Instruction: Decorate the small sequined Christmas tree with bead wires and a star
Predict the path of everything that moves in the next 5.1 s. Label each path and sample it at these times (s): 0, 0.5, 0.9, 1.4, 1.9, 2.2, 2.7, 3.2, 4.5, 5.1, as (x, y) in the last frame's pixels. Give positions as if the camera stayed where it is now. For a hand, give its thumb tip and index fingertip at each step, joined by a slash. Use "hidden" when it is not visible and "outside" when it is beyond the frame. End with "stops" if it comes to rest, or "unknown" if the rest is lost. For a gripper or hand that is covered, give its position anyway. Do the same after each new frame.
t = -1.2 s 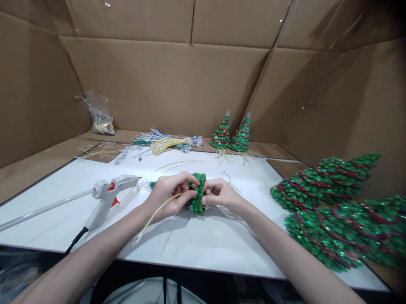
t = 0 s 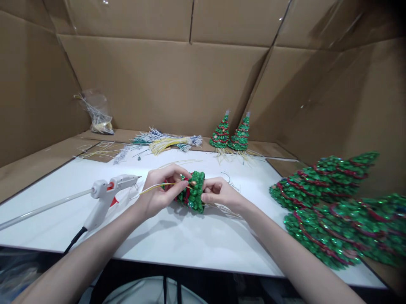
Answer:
small green sequined Christmas tree: (188, 190) (191, 193) (190, 193) (190, 193) (189, 193) (192, 192) (191, 193) (190, 192) (192, 190) (196, 190)
yellow and white bead wires: (156, 185) (168, 191) (169, 188) (176, 188) (181, 187) (184, 190) hidden hidden (226, 211) (232, 218)
left hand: (187, 182)/(189, 180) (193, 190)/(195, 186) (191, 187)/(193, 185) (191, 189)/(193, 185) (186, 184)/(190, 182) (193, 191)/(197, 188) (191, 189)/(196, 190) (187, 188)/(190, 192) (186, 188)/(190, 191) (188, 188)/(183, 193)

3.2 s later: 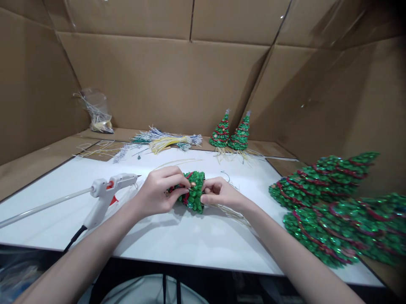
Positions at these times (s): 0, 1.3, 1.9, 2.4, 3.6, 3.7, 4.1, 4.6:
small green sequined Christmas tree: (190, 191) (191, 189) (196, 189) (196, 189) (192, 188) (190, 188) (184, 187) (184, 185)
yellow and white bead wires: hidden (226, 210) (232, 217) (235, 221) (239, 229) (240, 229) (244, 233) (232, 236)
left hand: (187, 187)/(190, 191) (186, 186)/(190, 189) (188, 187)/(183, 192) (186, 189)/(181, 193) (184, 192)/(189, 193) (180, 192)/(187, 193) (148, 213)/(156, 213) (77, 223)/(68, 229)
right hand: (198, 201)/(201, 200) (201, 193)/(205, 199) (199, 192)/(203, 198) (196, 194)/(203, 197) (198, 194)/(205, 198) stops

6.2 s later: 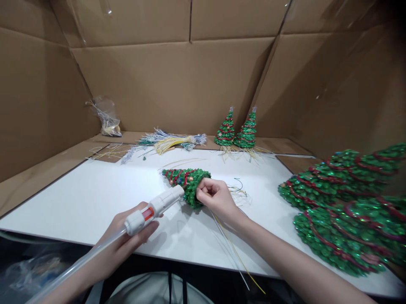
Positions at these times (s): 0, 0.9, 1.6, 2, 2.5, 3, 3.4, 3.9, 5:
left hand: (157, 226)/(159, 224) (157, 222)/(155, 231) (159, 223)/(156, 230) (157, 224)/(158, 229) (157, 224)/(154, 232) stops

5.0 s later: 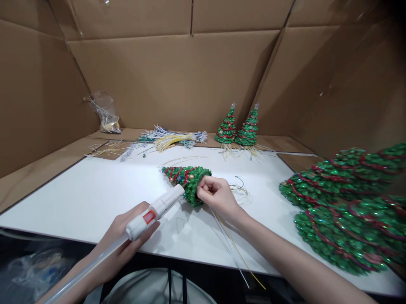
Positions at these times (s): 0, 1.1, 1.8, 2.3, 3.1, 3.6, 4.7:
white hot glue gun: (153, 214) (151, 212) (127, 186) (126, 187) (122, 189) stops
yellow and white bead wires: (233, 245) (233, 245) (234, 242) (234, 242) (236, 238) (233, 236) (235, 235)
left hand: (157, 224)/(151, 233) (157, 226)/(156, 229) (136, 197)/(137, 192) (132, 201)/(129, 194) (184, 169)/(192, 159) (193, 174)/(201, 165) (193, 175)/(203, 167)

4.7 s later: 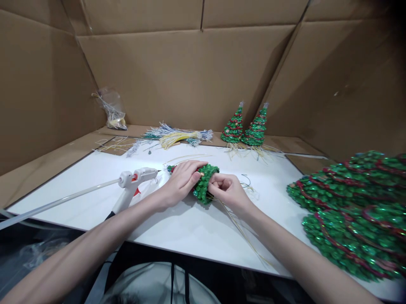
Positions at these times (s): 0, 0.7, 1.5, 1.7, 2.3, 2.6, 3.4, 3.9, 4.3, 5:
yellow and white bead wires: (242, 234) (244, 236) (246, 236) (246, 236) (246, 236) (245, 235) (247, 234) (240, 230) (243, 232) (244, 244)
left hand: (201, 173)/(210, 165) (201, 173)/(210, 165) (203, 176)/(210, 164) (203, 176)/(209, 165) (202, 176)/(209, 165) (202, 177)/(209, 164) (202, 177)/(209, 163) (189, 190)/(200, 181) (189, 199)/(200, 184) (192, 206)/(200, 184)

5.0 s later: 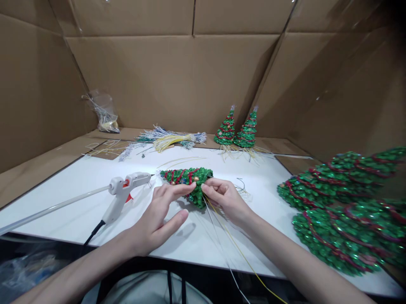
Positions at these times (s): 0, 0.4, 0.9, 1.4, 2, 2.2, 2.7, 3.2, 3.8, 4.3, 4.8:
yellow and white bead wires: (237, 248) (238, 247) (238, 247) (230, 241) (237, 246) (239, 245) (229, 242) (228, 241) (244, 237) (246, 238) (248, 237)
left hand: (186, 211)/(194, 188) (185, 209)/(193, 189) (185, 207)/(194, 189) (183, 206)/(194, 187) (184, 210)/(196, 190) (185, 208)/(195, 188) (182, 208)/(194, 188) (170, 211)/(183, 192) (161, 213)/(175, 197) (183, 205)/(189, 201) (164, 212)/(170, 211)
right hand: (201, 187)/(205, 194) (201, 186)/(206, 193) (202, 186)/(207, 194) (202, 186)/(203, 195) (202, 186)/(207, 195) (202, 185)/(208, 195) (202, 184)/(206, 195) (200, 189)/(209, 196) (205, 186)/(213, 193) stops

